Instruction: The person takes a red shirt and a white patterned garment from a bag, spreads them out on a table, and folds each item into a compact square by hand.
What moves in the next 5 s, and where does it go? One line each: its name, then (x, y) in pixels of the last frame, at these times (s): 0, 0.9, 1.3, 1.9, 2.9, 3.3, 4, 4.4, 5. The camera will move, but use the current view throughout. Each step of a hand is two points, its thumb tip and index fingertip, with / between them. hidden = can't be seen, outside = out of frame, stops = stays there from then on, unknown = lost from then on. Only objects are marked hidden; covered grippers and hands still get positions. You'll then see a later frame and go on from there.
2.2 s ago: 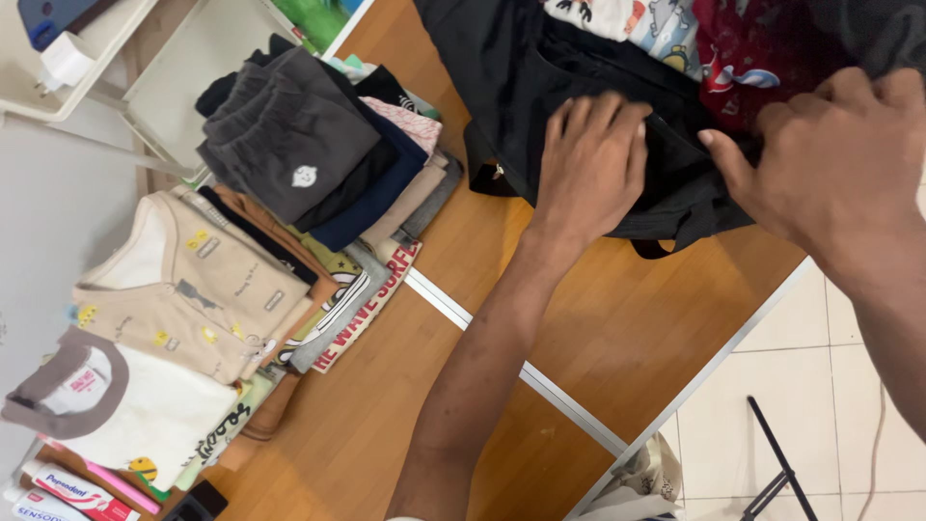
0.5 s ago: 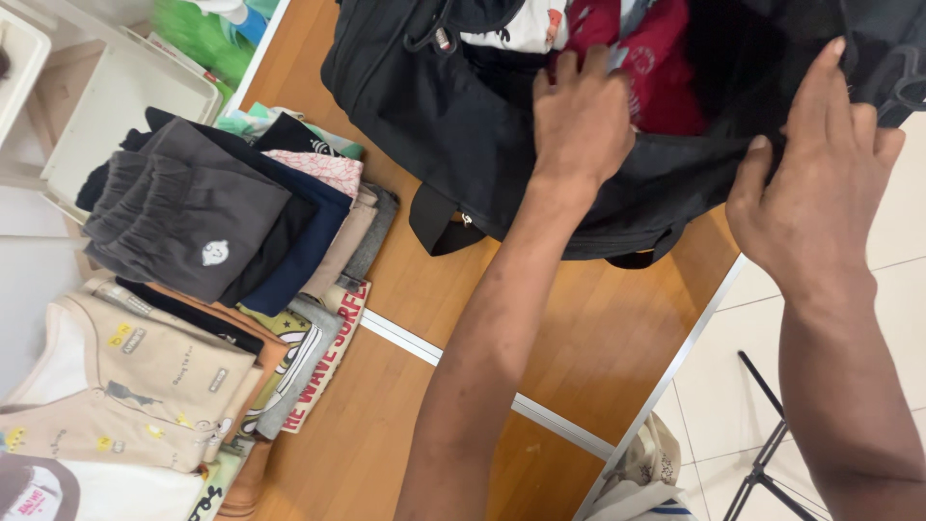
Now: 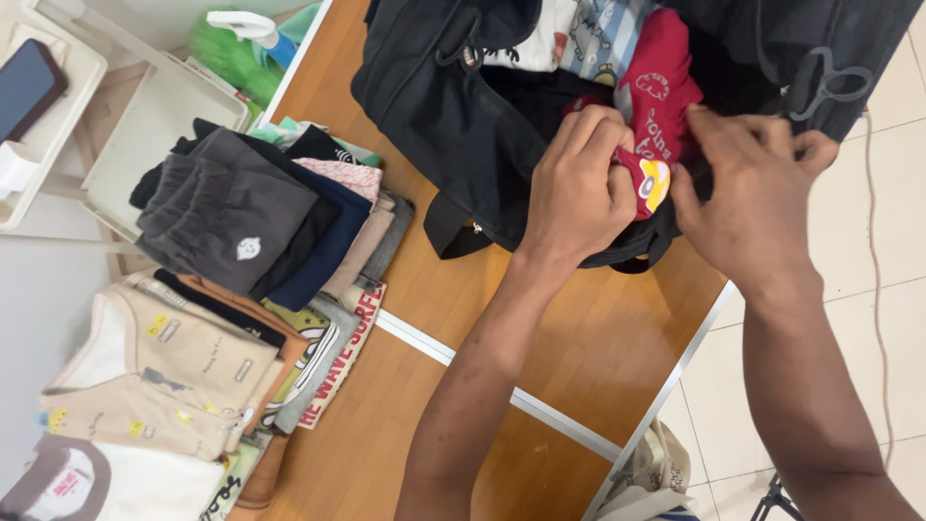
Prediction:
red hooded shirt with car print: (651, 123) (548, 489) outside outside outside outside outside outside outside
black duffel bag: (622, 94) (627, 130) stops
left hand: (609, 164)/(621, 147) (479, 327)/(476, 322) (507, 383)/(430, 363) (466, 427)/(445, 427) (435, 509)/(425, 488) outside outside/(330, 519) outside outside
right hand: (675, 171)/(695, 118) (577, 310)/(579, 298) (528, 422)/(522, 411) (606, 375)/(578, 359) (544, 436)/(507, 424) (555, 450)/(562, 450) (501, 414)/(479, 405) (548, 445)/(496, 454) (565, 472)/(553, 450)

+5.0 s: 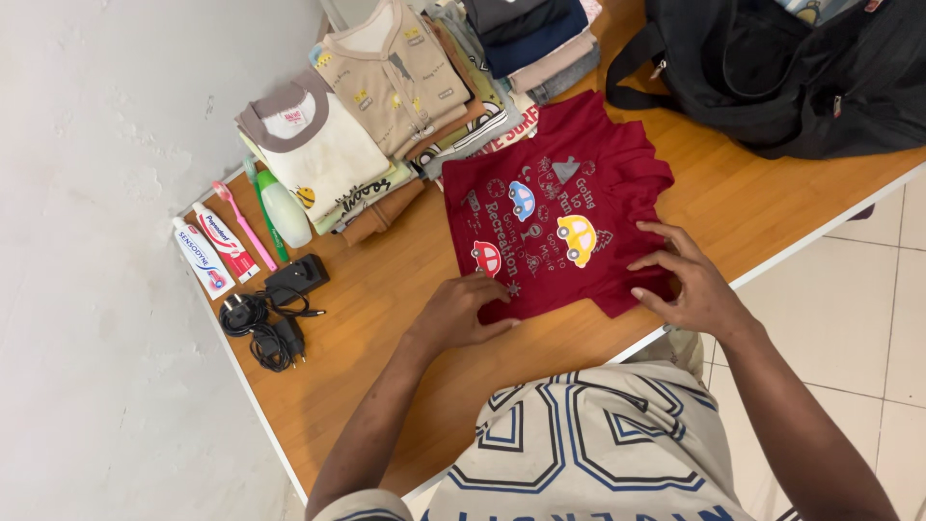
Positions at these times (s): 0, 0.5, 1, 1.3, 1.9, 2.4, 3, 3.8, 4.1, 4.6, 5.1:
red hooded shirt with car print: (557, 214) (565, 212) (555, 223) (556, 222) (562, 225) (563, 227) (564, 236) (563, 241) (565, 232) (570, 223) (573, 220)
left hand: (513, 322)/(502, 302) (562, 275)/(537, 221) (565, 275)/(520, 212) (595, 242)/(565, 187) (604, 263)/(567, 200) (593, 262)/(566, 198) (518, 231)/(487, 190) (544, 238)/(512, 196) (557, 257)/(528, 210) (574, 302)/(558, 240) (585, 316)/(574, 263)
right hand: (635, 294)/(634, 271) (685, 209)/(693, 188) (647, 194)/(644, 190) (655, 188)/(657, 179) (692, 168)/(702, 140) (571, 236)/(572, 183) (587, 261)/(571, 188) (532, 229)/(535, 170) (537, 190)/(548, 133) (551, 178)/(565, 121) (546, 248)/(535, 207)

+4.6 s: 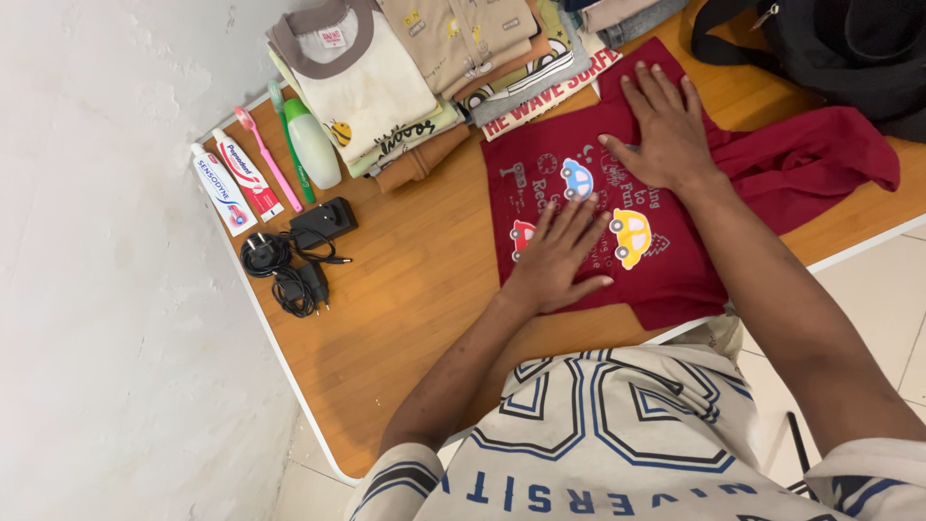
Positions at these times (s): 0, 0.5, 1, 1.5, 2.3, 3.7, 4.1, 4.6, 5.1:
red hooded shirt with car print: (619, 194) (624, 191) (625, 195) (624, 196) (635, 151) (642, 264) (620, 243) (609, 216) (607, 212)
left hand: (613, 279)/(606, 211) (621, 295)/(616, 237) (606, 310)/(605, 239) (600, 316)/(600, 244) (578, 227)/(569, 173) (553, 288)/(583, 242) (532, 244)/(530, 198) (508, 160)/(508, 136) (577, 208)/(553, 157)
right hand: (604, 142)/(629, 78) (590, 218)/(584, 172) (635, 221)/(636, 174) (627, 325)/(612, 248) (634, 204)/(662, 129) (684, 280)/(648, 209) (663, 196)/(654, 166) (639, 137)/(646, 104) (620, 157)/(628, 114)

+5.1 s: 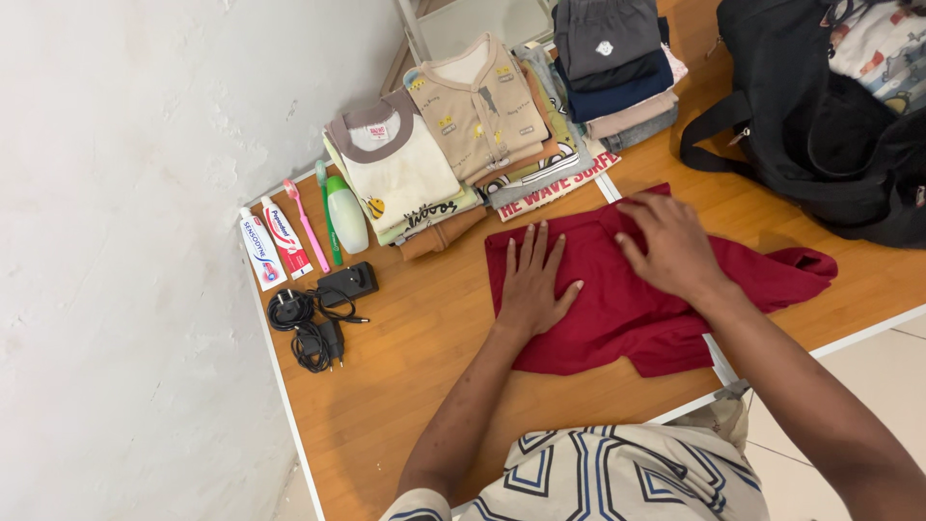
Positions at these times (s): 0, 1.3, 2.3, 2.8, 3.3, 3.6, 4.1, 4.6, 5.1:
red hooded shirt with car print: (608, 289) (602, 272) (608, 274) (604, 272) (607, 256) (605, 265) (605, 278) (611, 283) (605, 293)
left hand: (580, 284)/(559, 237) (582, 286)/(555, 239) (584, 282)/(569, 241) (614, 342)/(618, 323) (609, 310)/(609, 302) (606, 344)/(609, 306) (548, 373)/(586, 342) (597, 369)/(603, 336) (606, 342)/(603, 286)
right hand: (620, 241)/(626, 205) (620, 243)/(629, 229) (613, 252)/(620, 184) (613, 243)/(625, 181) (619, 347)/(636, 312) (642, 336)/(635, 315) (662, 347)/(650, 337) (657, 356)/(662, 346) (778, 272)/(815, 253)

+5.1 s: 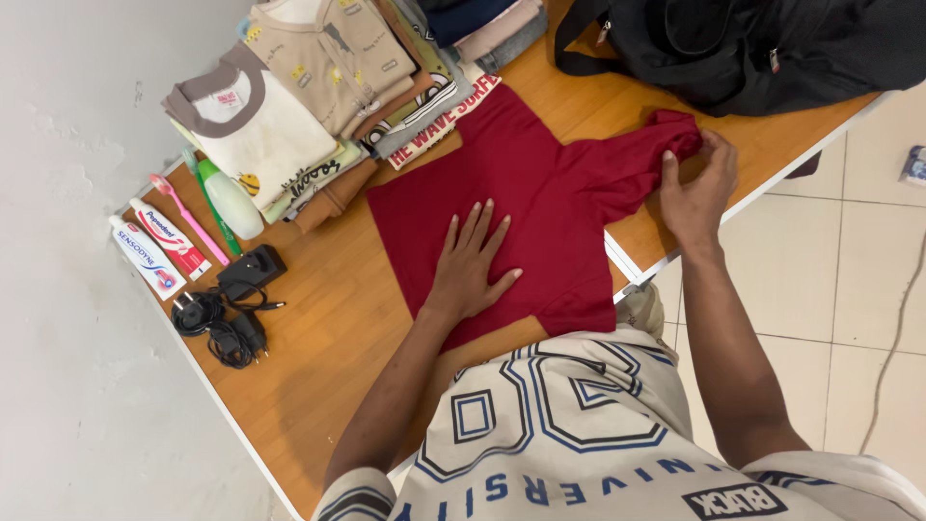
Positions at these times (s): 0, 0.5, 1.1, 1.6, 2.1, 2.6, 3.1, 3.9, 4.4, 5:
red hooded shirt with car print: (509, 224) (498, 219) (510, 213) (510, 207) (509, 205) (507, 210) (508, 210) (523, 212) (526, 209) (533, 211)
left hand: (519, 273)/(505, 218) (598, 228)/(602, 190) (632, 230)/(626, 170) (626, 231)/(633, 176) (606, 197)/(610, 165) (583, 190)/(577, 152) (594, 202)/(578, 153) (565, 205)/(563, 162) (604, 185)/(626, 154) (642, 194)/(651, 151)
right hand: (667, 160)/(697, 132) (669, 157)/(679, 134) (683, 132)/(706, 102) (705, 136)/(705, 102) (638, 164)/(641, 127) (578, 206)/(600, 140) (632, 172)/(648, 116) (567, 184)/(575, 123) (649, 199)/(648, 179) (734, 133)/(742, 119)

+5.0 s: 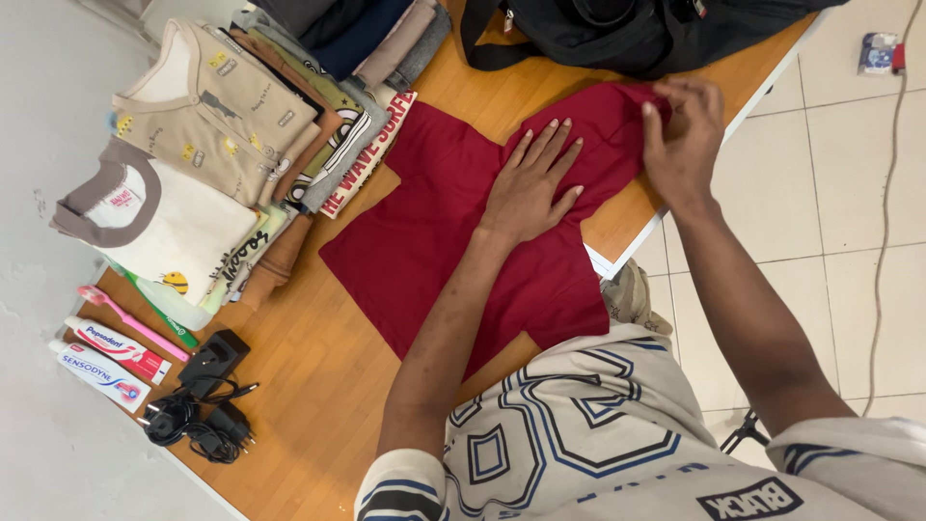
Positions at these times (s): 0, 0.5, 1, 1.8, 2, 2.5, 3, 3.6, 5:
red hooded shirt with car print: (475, 234) (472, 232) (469, 237) (475, 263) (471, 256) (470, 248) (473, 246) (450, 255) (450, 252)
left hand: (579, 189)/(577, 141) (583, 211)/(581, 139) (575, 209)/(574, 147) (417, 258)/(386, 219) (413, 259)/(374, 220) (461, 236)/(432, 191) (553, 241)/(539, 189) (409, 242)/(424, 221) (436, 272)/(425, 262)
right hand: (653, 107)/(656, 92) (655, 92)/(658, 78) (579, 189)/(583, 154) (443, 224)/(424, 170) (444, 210)/(431, 148) (565, 144)/(561, 110) (661, 115)/(662, 102) (430, 261)/(417, 242) (491, 267)/(480, 244)

